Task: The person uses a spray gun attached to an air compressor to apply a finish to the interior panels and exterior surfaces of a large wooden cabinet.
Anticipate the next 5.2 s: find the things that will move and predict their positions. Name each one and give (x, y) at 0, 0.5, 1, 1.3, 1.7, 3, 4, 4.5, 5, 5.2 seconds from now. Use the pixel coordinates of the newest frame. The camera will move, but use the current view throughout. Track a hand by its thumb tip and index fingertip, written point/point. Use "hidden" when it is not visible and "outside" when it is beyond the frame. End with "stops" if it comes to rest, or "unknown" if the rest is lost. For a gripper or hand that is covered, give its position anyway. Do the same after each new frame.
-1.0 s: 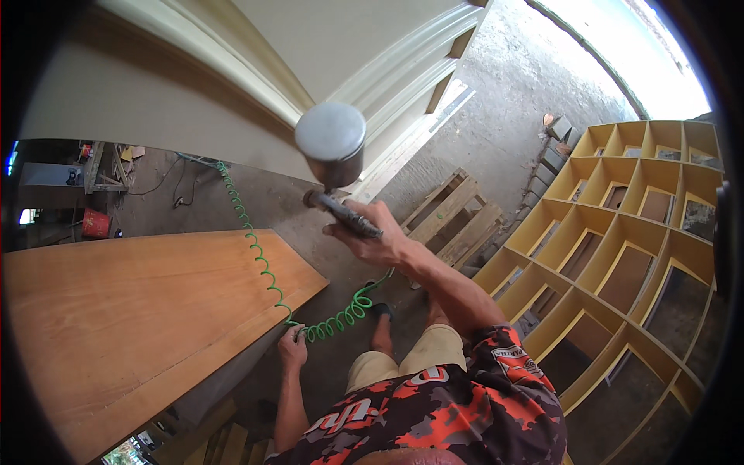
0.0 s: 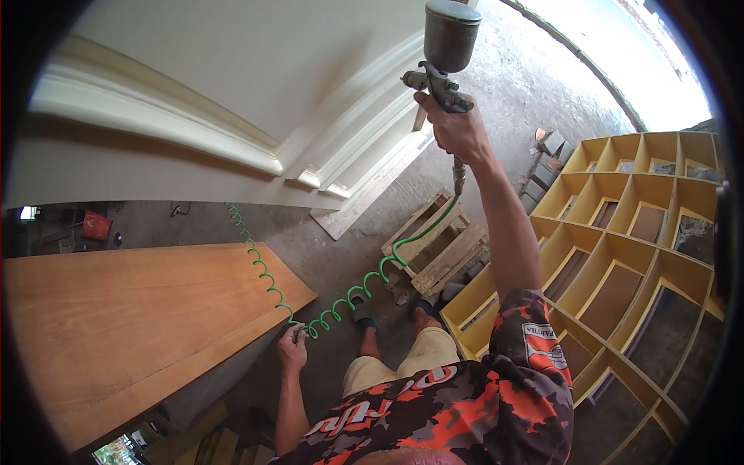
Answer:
metal spray gun with paint cup: (442, 72) (504, 41) (525, 26) (516, 21) (472, 34) (315, 203) (452, 101) (502, 64) (522, 51) (524, 52)
green coiled air hose: (307, 329) (318, 322) (331, 317) (330, 319) (314, 331) (289, 357) (307, 333) (321, 321) (335, 314) (336, 316)
left hand: (303, 331)/(303, 325) (309, 326)/(308, 319) (321, 322)/(320, 315) (320, 325)/(318, 317) (306, 335)/(305, 327) (282, 357)/(282, 350) (299, 337)/(298, 330) (312, 328)/(311, 320) (325, 321)/(323, 314) (328, 322)/(327, 314)
right hand: (419, 97)/(423, 112) (482, 52)/(486, 69) (502, 30)/(509, 54) (494, 30)/(503, 49) (452, 52)/(462, 71) (309, 251)/(307, 234) (430, 122)/(435, 133) (479, 77)/(482, 90) (500, 57)/(502, 72) (499, 58)/(502, 74)

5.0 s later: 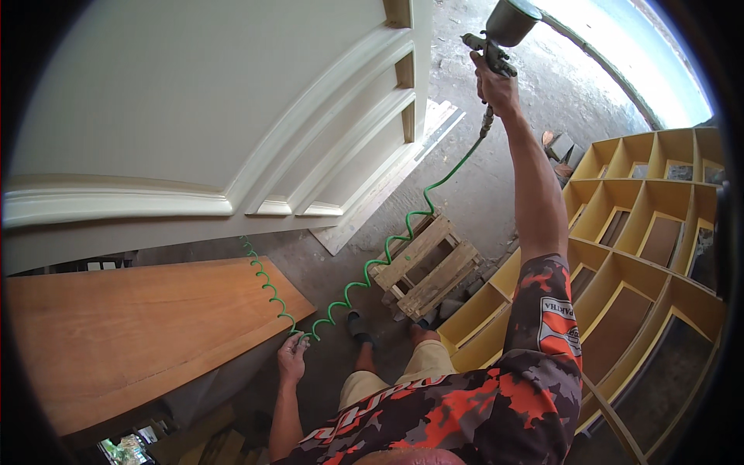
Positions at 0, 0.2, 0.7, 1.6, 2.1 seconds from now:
metal spray gun with paint cup: (496, 46) (498, 47) (442, 102) (290, 257) (298, 300)
green coiled air hose: (313, 335) (314, 337) (305, 337) (273, 351) (283, 338)
left hand: (303, 341)/(302, 334) (305, 343)/(305, 334) (296, 344)/(296, 336) (266, 355)/(266, 346) (276, 338)/(276, 331)
right hand: (471, 57)/(476, 74) (469, 58)/(475, 77) (416, 126)/(421, 134) (276, 280)/(289, 283) (283, 326)/(287, 316)

